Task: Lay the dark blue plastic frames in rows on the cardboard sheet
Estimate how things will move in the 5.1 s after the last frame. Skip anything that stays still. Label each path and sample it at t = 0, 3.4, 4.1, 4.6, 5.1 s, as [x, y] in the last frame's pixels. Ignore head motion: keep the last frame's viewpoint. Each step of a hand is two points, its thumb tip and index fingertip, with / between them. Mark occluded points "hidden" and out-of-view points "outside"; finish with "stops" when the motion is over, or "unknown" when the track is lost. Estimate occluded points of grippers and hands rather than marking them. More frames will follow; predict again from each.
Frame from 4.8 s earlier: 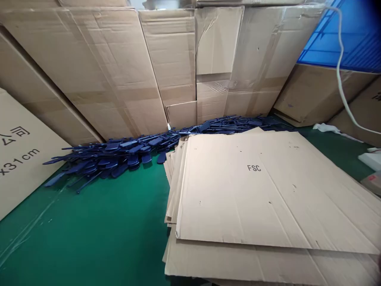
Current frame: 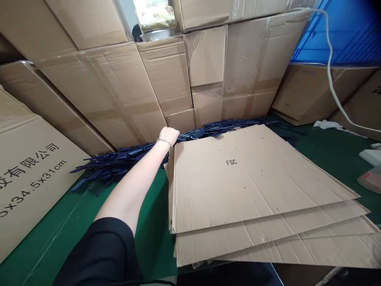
dark blue plastic frame: hidden hidden [211, 128] [208, 115] [207, 177]
cardboard sheet marked FSC: [241, 176] [230, 181] [227, 179] stops
left hand: [176, 136]/[175, 138] [171, 186]/[160, 170] [190, 175]/[187, 163] [189, 176]/[186, 164] [181, 173]/[182, 163]

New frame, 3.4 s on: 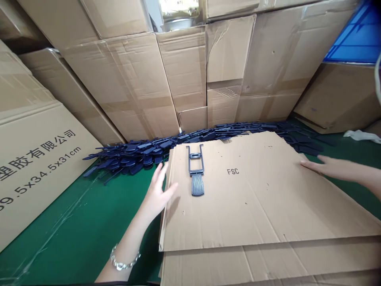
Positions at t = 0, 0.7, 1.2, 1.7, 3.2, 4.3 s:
dark blue plastic frame: hidden [226, 127] [227, 111] [218, 178] [205, 166] [207, 175]
left hand: [179, 183]/[169, 165] [199, 174]/[197, 161] [199, 175]/[195, 162] [190, 170]/[191, 161] [125, 148]/[135, 141] [185, 170]/[196, 162]

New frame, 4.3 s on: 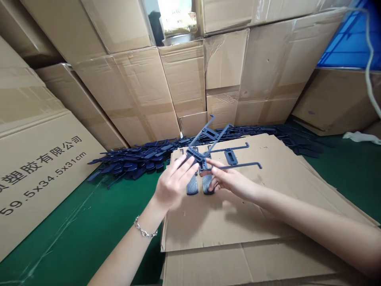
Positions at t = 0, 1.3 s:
dark blue plastic frame: [223, 161] [224, 169]
dark blue plastic frame: [200, 149] [182, 148]
left hand: [186, 173]/[196, 165] [176, 172]/[187, 158]
right hand: [211, 169]/[203, 162] [222, 171]/[227, 159]

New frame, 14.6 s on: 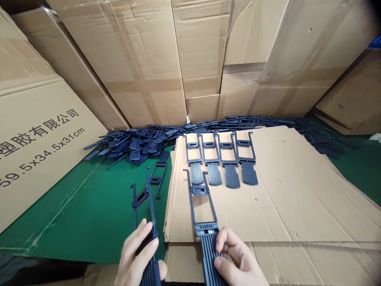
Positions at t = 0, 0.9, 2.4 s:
dark blue plastic frame: [205, 226] [189, 221] [192, 214]
dark blue plastic frame: [147, 237] [164, 229] [322, 198]
left hand: [158, 248]/[159, 239] [178, 249]/[176, 234] [255, 193]/[259, 167]
right hand: [216, 254]/[220, 253] [196, 285]/[182, 218] [331, 240]/[335, 215]

